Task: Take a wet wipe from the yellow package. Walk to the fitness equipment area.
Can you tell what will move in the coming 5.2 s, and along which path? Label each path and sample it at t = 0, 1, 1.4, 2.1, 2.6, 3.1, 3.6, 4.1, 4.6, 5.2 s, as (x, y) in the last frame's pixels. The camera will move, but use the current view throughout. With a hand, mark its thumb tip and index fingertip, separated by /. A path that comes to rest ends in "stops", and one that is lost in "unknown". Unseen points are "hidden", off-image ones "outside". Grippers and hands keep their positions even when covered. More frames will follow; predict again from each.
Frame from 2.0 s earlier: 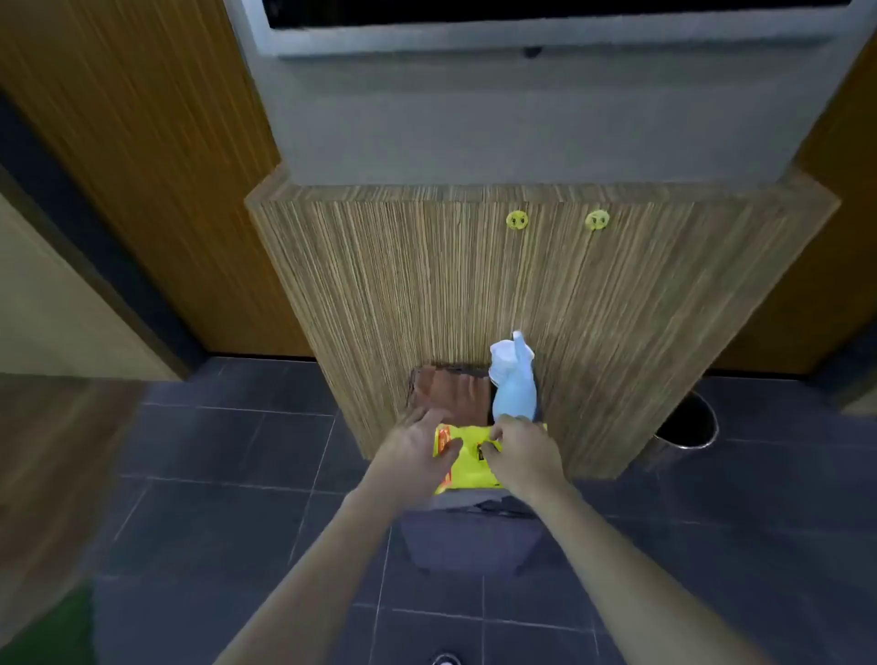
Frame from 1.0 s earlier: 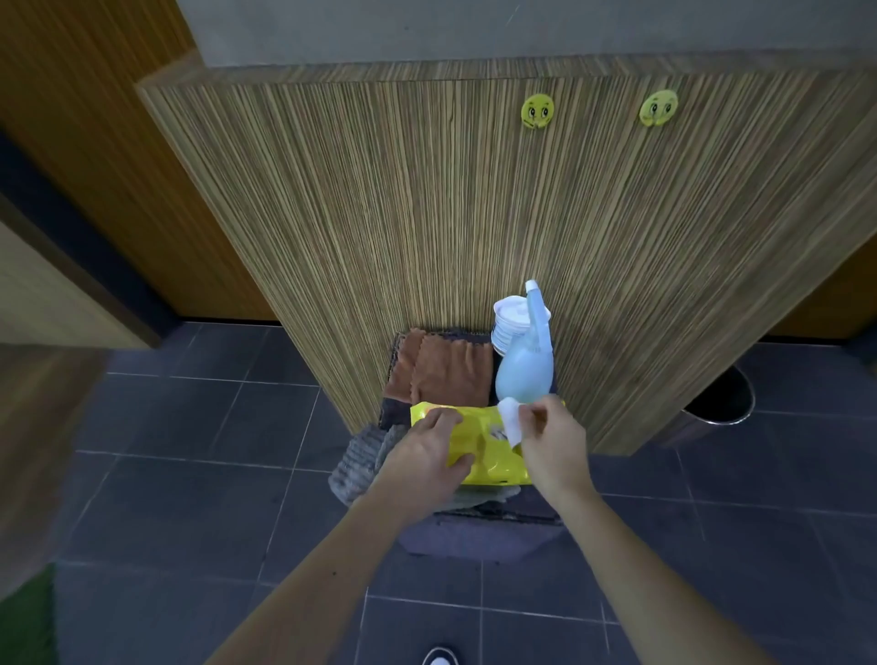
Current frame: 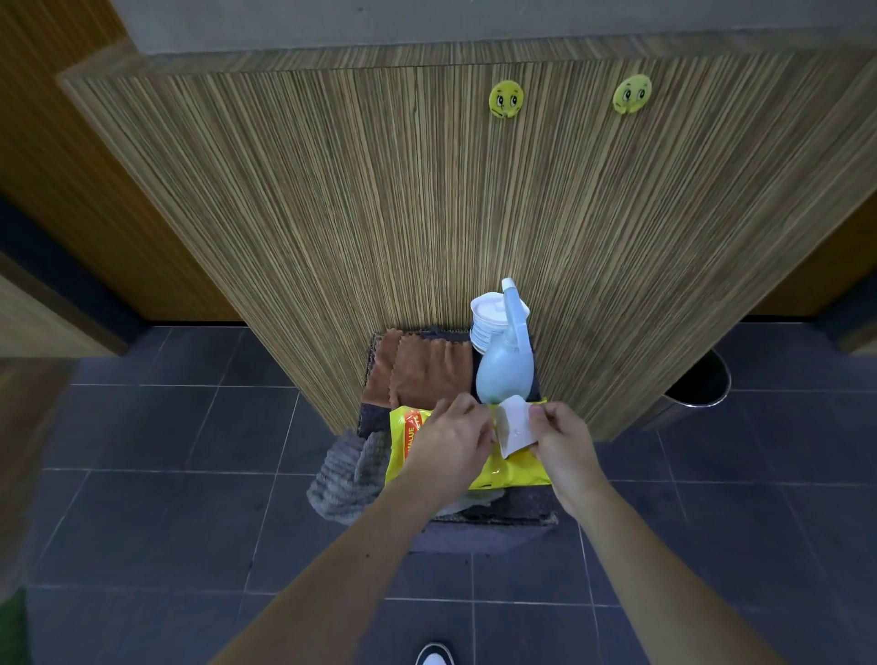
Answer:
yellow wet wipe package: (470, 448) (500, 461) (590, 476) hidden hidden hidden hidden hidden hidden hidden
white wet wipe: (495, 432) (543, 400) (863, 343) hidden hidden hidden hidden hidden hidden hidden
left hand: (487, 428)/(481, 430) (524, 338)/(524, 345) outside unknown
right hand: (532, 408)/(526, 417) (552, 402)/(551, 413) outside unknown

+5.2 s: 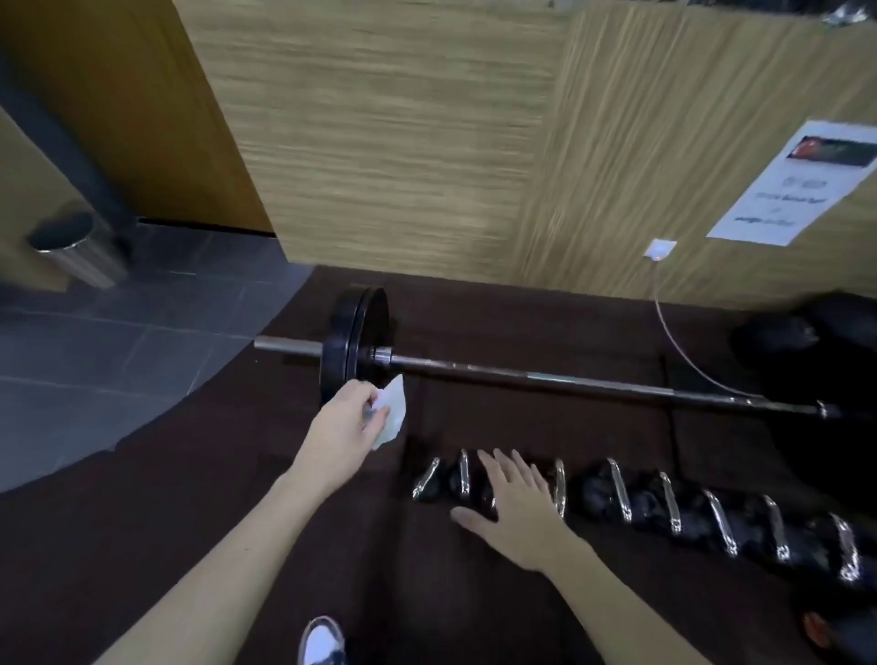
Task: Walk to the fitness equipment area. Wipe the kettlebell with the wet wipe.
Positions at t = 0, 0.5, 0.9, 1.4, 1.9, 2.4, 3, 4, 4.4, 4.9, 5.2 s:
white wet wipe: (391, 410) (416, 456) (426, 463) (436, 460) (426, 467) (440, 452) (446, 448) (419, 481) (436, 457) (424, 463) (459, 443)
left hand: (381, 408)/(375, 416) (409, 455)/(405, 460) (421, 464)/(418, 464) (436, 468)/(433, 466) (432, 474)/(425, 464) (441, 459)/(440, 455) (443, 460)/(445, 438) (426, 492)/(427, 468) (441, 469)/(440, 447) (424, 470)/(428, 465) (452, 446)/(459, 453)
right hand: (456, 505)/(484, 444) (438, 499)/(457, 488) (427, 485)/(448, 474) (428, 483)/(442, 469) (430, 485)/(444, 469) (426, 483)/(444, 470) (426, 483)/(445, 471) (429, 483)/(446, 470) (427, 483)/(444, 471) (442, 495)/(445, 495) (446, 498)/(456, 504)

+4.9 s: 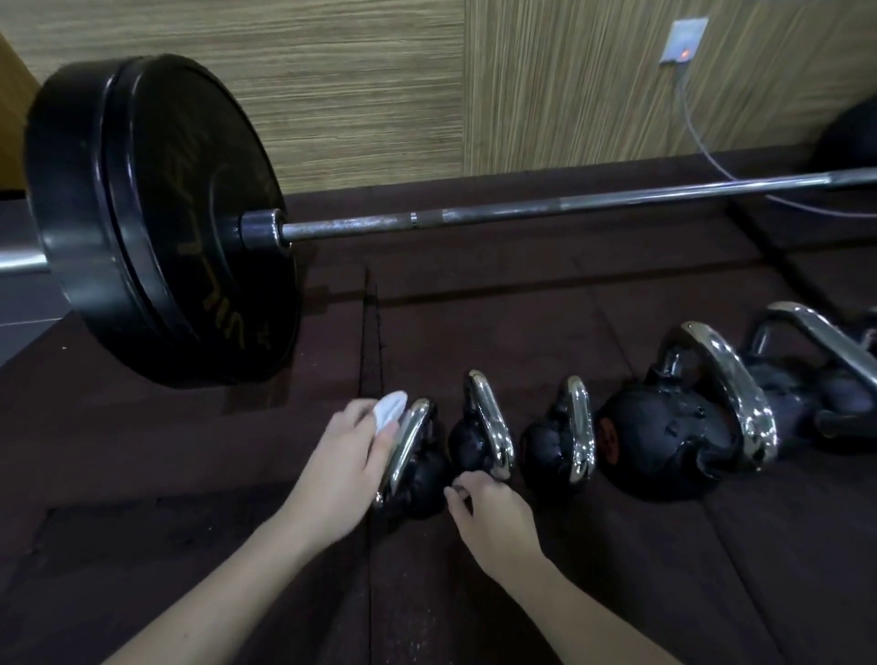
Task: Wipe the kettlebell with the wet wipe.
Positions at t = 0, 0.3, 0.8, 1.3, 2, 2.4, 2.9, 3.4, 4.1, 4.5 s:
white wet wipe: (389, 410) (459, 346) (491, 381) (493, 385) (487, 383) (503, 414) (504, 432) (507, 437) (505, 431) (522, 415)
left hand: (390, 422)/(400, 415) (444, 359)/(465, 368) (517, 438)/(515, 395) (503, 441)/(508, 392) (493, 409)/(509, 398) (509, 443)/(517, 437) (500, 450)/(508, 429) (505, 443)/(501, 433) (513, 446)/(501, 413) (525, 425)/(516, 411)
right hand: (450, 484)/(457, 487) (461, 492)/(487, 499) (473, 495)/(506, 431) (480, 494)/(500, 424) (462, 492)/(501, 418) (466, 492)/(492, 433) (479, 485)/(496, 433) (483, 481)/(494, 438) (481, 485)/(496, 429) (515, 522)/(517, 460)

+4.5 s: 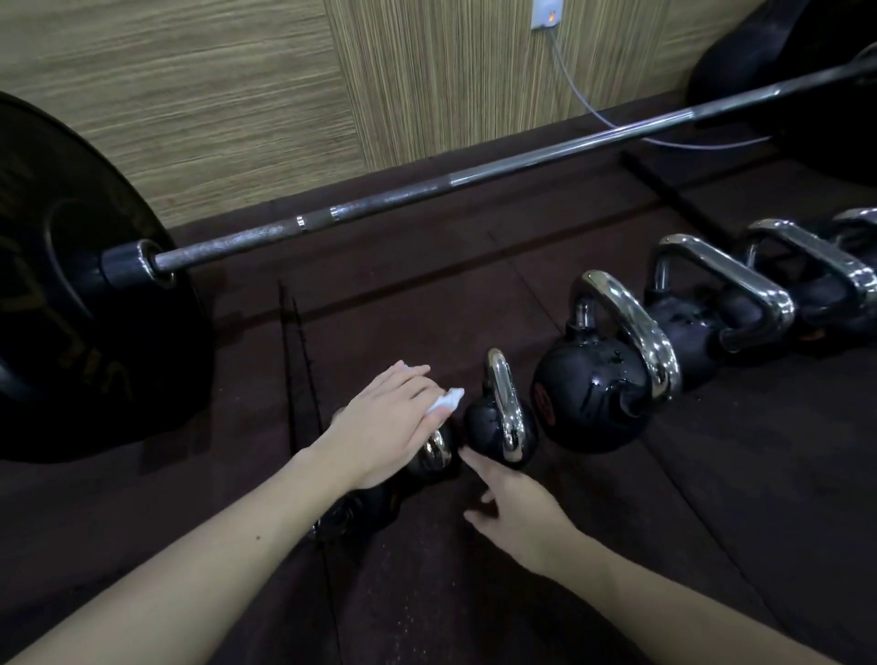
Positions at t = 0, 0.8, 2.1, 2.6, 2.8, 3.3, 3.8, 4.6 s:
white wet wipe: (445, 402) (530, 419) (524, 374) (519, 392) (520, 371) (522, 401) (522, 299) (660, 372)
left hand: (446, 411)/(443, 398) (537, 444)/(532, 400) (523, 380)/(518, 360) (522, 384)/(507, 379) (520, 364)/(509, 365) (522, 394)/(516, 382) (513, 283)/(522, 311) (671, 405)/(663, 379)
right hand: (466, 509)/(457, 446) (519, 459)/(521, 417) (518, 473)/(512, 407) (514, 475)/(510, 409) (515, 464)/(508, 408) (517, 464)/(513, 411) (609, 486)/(590, 436) (639, 403)/(623, 351)

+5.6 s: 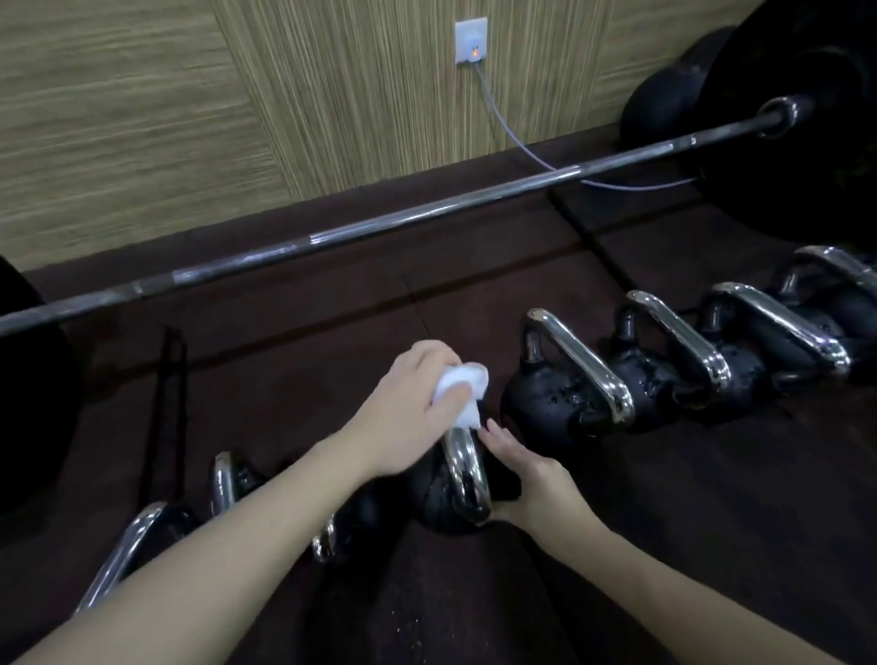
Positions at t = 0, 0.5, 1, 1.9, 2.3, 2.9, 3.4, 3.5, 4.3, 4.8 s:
white wet wipe: (462, 391) (482, 463) (446, 361) (461, 380) (489, 301) (587, 358) (574, 332) (573, 327) (627, 412) (584, 337)
left hand: (463, 387)/(463, 379) (482, 493)/(485, 445) (449, 351)/(462, 356) (457, 370)/(479, 370) (481, 289)/(487, 324) (584, 347)/(576, 341) (579, 321)/(563, 342) (576, 315)/(557, 341) (628, 406)/(613, 394) (581, 318)/(565, 344)
right hand: (478, 523)/(478, 426) (472, 501)/(473, 419) (476, 525)/(476, 427) (478, 523)/(488, 423) (585, 473)/(620, 421) (557, 458)/(582, 387) (561, 452)/(589, 373) (564, 452)/(590, 372) (572, 438)/(585, 385) (574, 446)/(602, 370)

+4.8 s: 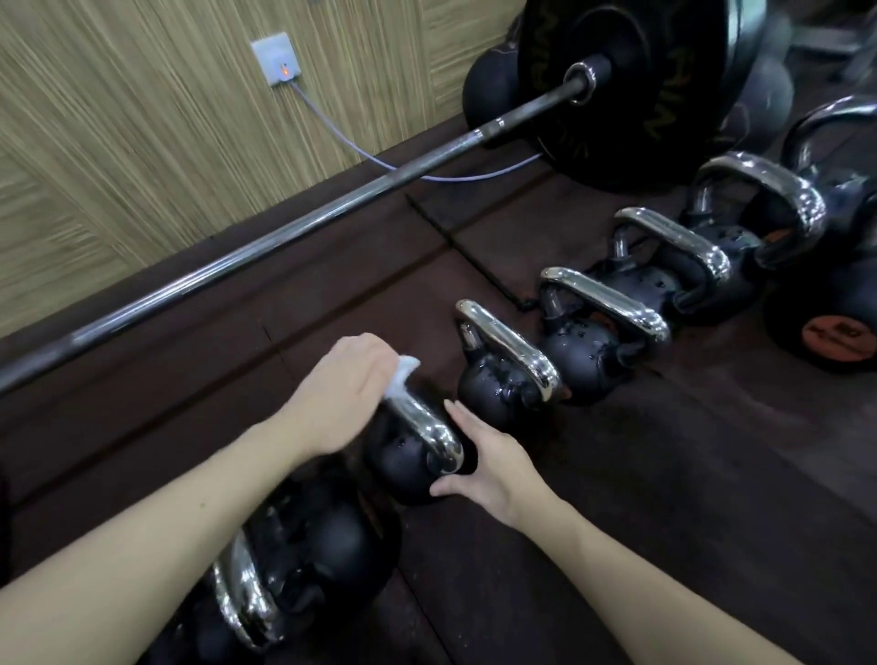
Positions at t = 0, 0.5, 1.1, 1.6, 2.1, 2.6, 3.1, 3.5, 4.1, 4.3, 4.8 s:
white wet wipe: (401, 374) (455, 284) (538, 373) (548, 384) (559, 394) (489, 312) (519, 334) (524, 252) (619, 300) (646, 321) (669, 335)
left hand: (387, 356)/(389, 384) (437, 268)/(445, 309) (538, 358)/(521, 357) (550, 384)/(536, 362) (556, 393)/(542, 383) (494, 301)/(473, 323) (514, 323)/(520, 346) (516, 251)/(508, 279) (613, 285)/(608, 311) (642, 311)/(627, 313) (659, 332)/(643, 335)
right hand: (429, 491)/(448, 395) (510, 446)/(534, 372) (510, 435)/(531, 379) (511, 420)/(526, 382) (524, 410)/(528, 396) (516, 428)/(539, 372) (515, 424)/(534, 369) (610, 406)/(642, 371) (599, 372)/(611, 362) (606, 362)/(617, 363) (612, 365)/(621, 370)

